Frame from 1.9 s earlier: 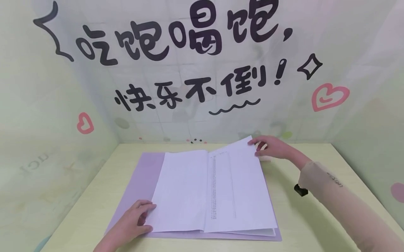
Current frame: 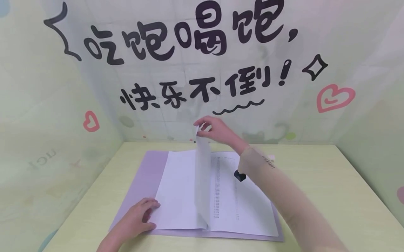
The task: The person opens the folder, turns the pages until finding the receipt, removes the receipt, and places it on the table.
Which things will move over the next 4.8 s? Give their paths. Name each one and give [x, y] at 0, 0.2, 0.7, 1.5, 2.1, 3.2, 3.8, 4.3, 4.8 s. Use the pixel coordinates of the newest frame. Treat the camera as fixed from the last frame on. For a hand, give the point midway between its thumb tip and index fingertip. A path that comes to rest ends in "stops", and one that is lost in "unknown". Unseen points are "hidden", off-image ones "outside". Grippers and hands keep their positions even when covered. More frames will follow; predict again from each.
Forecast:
white sheet with printed table: [202, 178] [196, 181] [184, 185] [178, 190] [180, 192] [182, 193] stops
right hand: [190, 130] [184, 133] [171, 143] [168, 159] [169, 164] [170, 171] stops

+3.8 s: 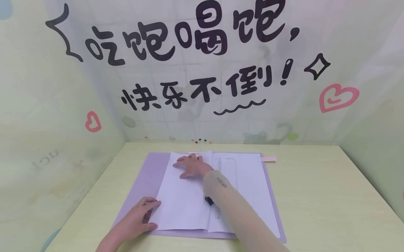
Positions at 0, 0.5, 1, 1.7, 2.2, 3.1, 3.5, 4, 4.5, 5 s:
right hand: [171, 171] [171, 171] [171, 171] [172, 170] [175, 165] [221, 147] [240, 151] [250, 159] [253, 164] [252, 165]

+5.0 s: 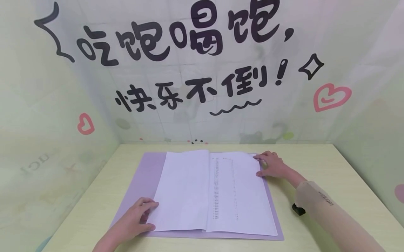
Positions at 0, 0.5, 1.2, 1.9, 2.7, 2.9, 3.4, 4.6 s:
white sheet with printed table: [239, 193] [239, 192] [240, 190] [241, 188] [232, 181] [226, 180] [211, 180] [180, 188]
right hand: [249, 165] [249, 164] [250, 163] [248, 155] [235, 137] [227, 136] [203, 132] [168, 157]

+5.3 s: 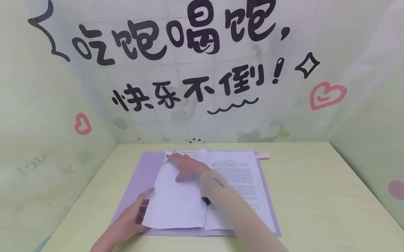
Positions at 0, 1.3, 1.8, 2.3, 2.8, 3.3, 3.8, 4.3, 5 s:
right hand: [166, 167] [166, 174] [167, 174] [167, 174] [177, 159] [217, 149] [239, 151] [246, 156] [247, 162]

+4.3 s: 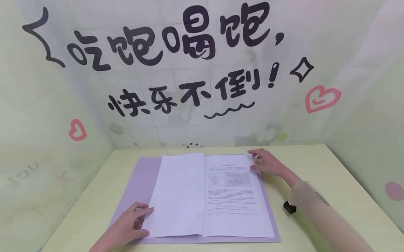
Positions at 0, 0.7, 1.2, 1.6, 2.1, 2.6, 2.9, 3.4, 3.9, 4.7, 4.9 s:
white sheet with text paragraphs: [235, 196] [235, 196] [235, 196] [236, 196] [236, 195] [235, 194] [236, 192] [236, 191] [234, 187] [217, 185] [208, 184]
right hand: [243, 159] [244, 166] [244, 167] [244, 167] [244, 165] [246, 163] [246, 162] [247, 160] [242, 149] [211, 135] [201, 134]

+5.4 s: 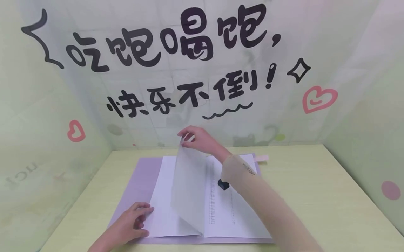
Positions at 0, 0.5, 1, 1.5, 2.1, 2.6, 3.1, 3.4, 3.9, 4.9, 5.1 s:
white sheet with text paragraphs: [189, 188] [177, 190] [174, 194] [175, 196] stops
right hand: [175, 140] [163, 153] [160, 163] [161, 169] [162, 172] [162, 175] [164, 176] [164, 176] [176, 160] [230, 154] [236, 158]

